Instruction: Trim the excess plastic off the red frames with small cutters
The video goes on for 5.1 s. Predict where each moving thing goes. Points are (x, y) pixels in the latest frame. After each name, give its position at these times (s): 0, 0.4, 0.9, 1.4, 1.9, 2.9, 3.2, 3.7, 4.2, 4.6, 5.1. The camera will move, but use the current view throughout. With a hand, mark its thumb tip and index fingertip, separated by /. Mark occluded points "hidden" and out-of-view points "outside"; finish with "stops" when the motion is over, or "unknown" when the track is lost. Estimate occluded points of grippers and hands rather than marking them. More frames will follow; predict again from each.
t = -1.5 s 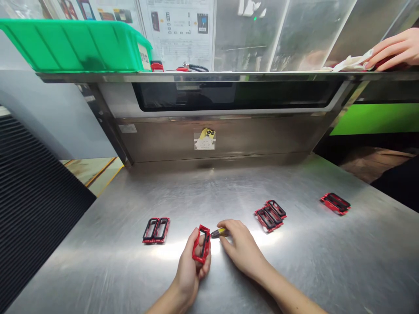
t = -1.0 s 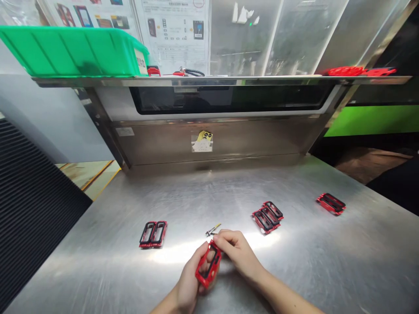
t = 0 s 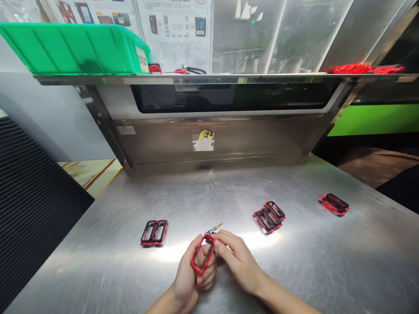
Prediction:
red and black plastic frame: (203, 254) (203, 254) (204, 248) (184, 231) (180, 227) (170, 231) stops
red and black plastic frame: (264, 222) (264, 222) (264, 222) (261, 216) (235, 227) (216, 256) (215, 258) (215, 259) (209, 263) stops
left hand: (206, 237)/(207, 268) (206, 236)/(208, 267) (204, 230)/(205, 257) (189, 227)/(180, 235) (180, 225)/(180, 217) (212, 237)/(213, 254) (217, 239)/(213, 255) (217, 239)/(216, 254) (205, 235)/(204, 256) (211, 237)/(205, 258) (212, 237)/(206, 258)
right hand: (214, 240)/(207, 254) (215, 240)/(206, 252) (217, 235)/(210, 245) (263, 220)/(254, 215) (235, 224)/(230, 214) (216, 257)/(214, 238) (216, 257)/(215, 239) (217, 256)/(216, 240) (210, 259)/(213, 240) (212, 259)/(212, 241) (213, 257)/(212, 241)

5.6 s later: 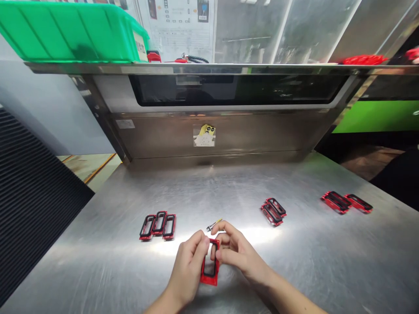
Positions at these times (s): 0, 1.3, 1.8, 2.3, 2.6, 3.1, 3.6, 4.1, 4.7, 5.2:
red and black plastic frame: (210, 262) (202, 278) (210, 269) (216, 261) (218, 252) (221, 255) (224, 268) (216, 251) (214, 264) (216, 245)
left hand: (209, 235)/(203, 256) (205, 241)/(205, 288) unknown

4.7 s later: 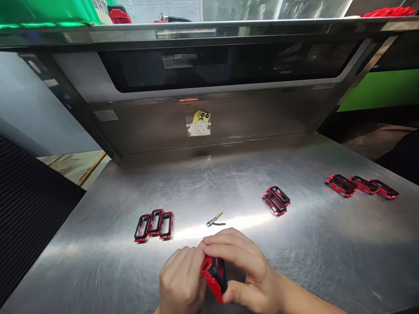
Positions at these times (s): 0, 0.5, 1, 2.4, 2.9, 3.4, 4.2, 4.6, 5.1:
red and black plastic frame: (215, 276) (216, 248) (219, 239) (214, 248) (198, 249) (199, 252) (210, 255) (202, 256) (207, 254)
left hand: (205, 261)/(209, 256) (212, 256)/(213, 272) (213, 243)/(215, 268) unknown
right hand: (226, 307)/(203, 252) (218, 272)/(208, 254) (222, 230)/(223, 246) (213, 258)/(203, 247) (200, 282)/(203, 263) (209, 281)/(204, 277) (217, 266)/(212, 274) (221, 276)/(210, 277) (223, 267)/(212, 270)

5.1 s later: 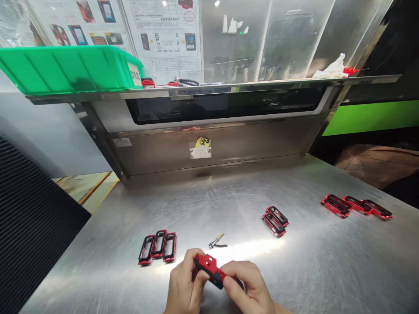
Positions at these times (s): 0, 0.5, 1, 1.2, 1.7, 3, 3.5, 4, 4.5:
red and black plastic frame: (211, 270) (210, 275) (212, 270) (207, 267) (205, 267) (217, 280) (217, 280) (213, 276) (209, 270)
left hand: (206, 273)/(207, 265) (209, 284)/(203, 270) (212, 280)/(204, 263) (213, 277)/(204, 260) (201, 269)/(203, 269) (211, 262)/(232, 292) (209, 262)/(229, 295) (206, 258)/(230, 285) (200, 251)/(220, 283)
right hand: (226, 281)/(216, 287) (231, 281)/(220, 288) (230, 274)/(220, 284) (223, 278)/(214, 287) (219, 276)/(215, 290) (219, 258)/(205, 258) unknown

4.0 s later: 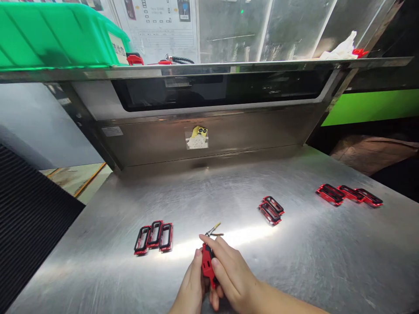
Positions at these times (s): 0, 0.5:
left hand: (201, 248)/(225, 272) (195, 242)/(215, 271)
right hand: (213, 260)/(198, 240) (223, 258)/(204, 234)

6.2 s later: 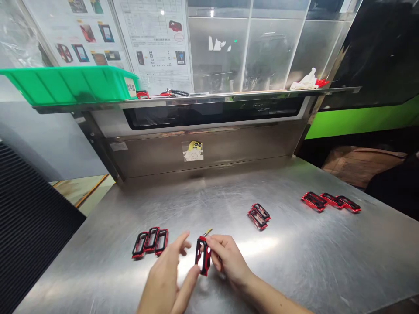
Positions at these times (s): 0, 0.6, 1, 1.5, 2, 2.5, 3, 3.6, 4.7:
red and black plastic frame: (203, 256) (199, 272) (200, 270) (203, 264) (204, 257) (204, 260) (204, 255) (200, 266) (189, 255)
left hand: (191, 269)/(183, 239) (195, 252)/(202, 258) (205, 269)/(205, 252) (189, 246)/(188, 241) (197, 258)/(201, 280) (200, 265)/(200, 282) (191, 249)/(193, 264) (200, 257)/(208, 261) (181, 241)/(191, 241)
right hand: (206, 236)/(207, 258) (198, 248)/(205, 274) (199, 246)/(204, 270) (203, 240)/(207, 264) (206, 238)/(210, 260) (204, 241)/(209, 264) (206, 235)/(210, 257) (203, 245)/(208, 270) (190, 275)/(190, 284)

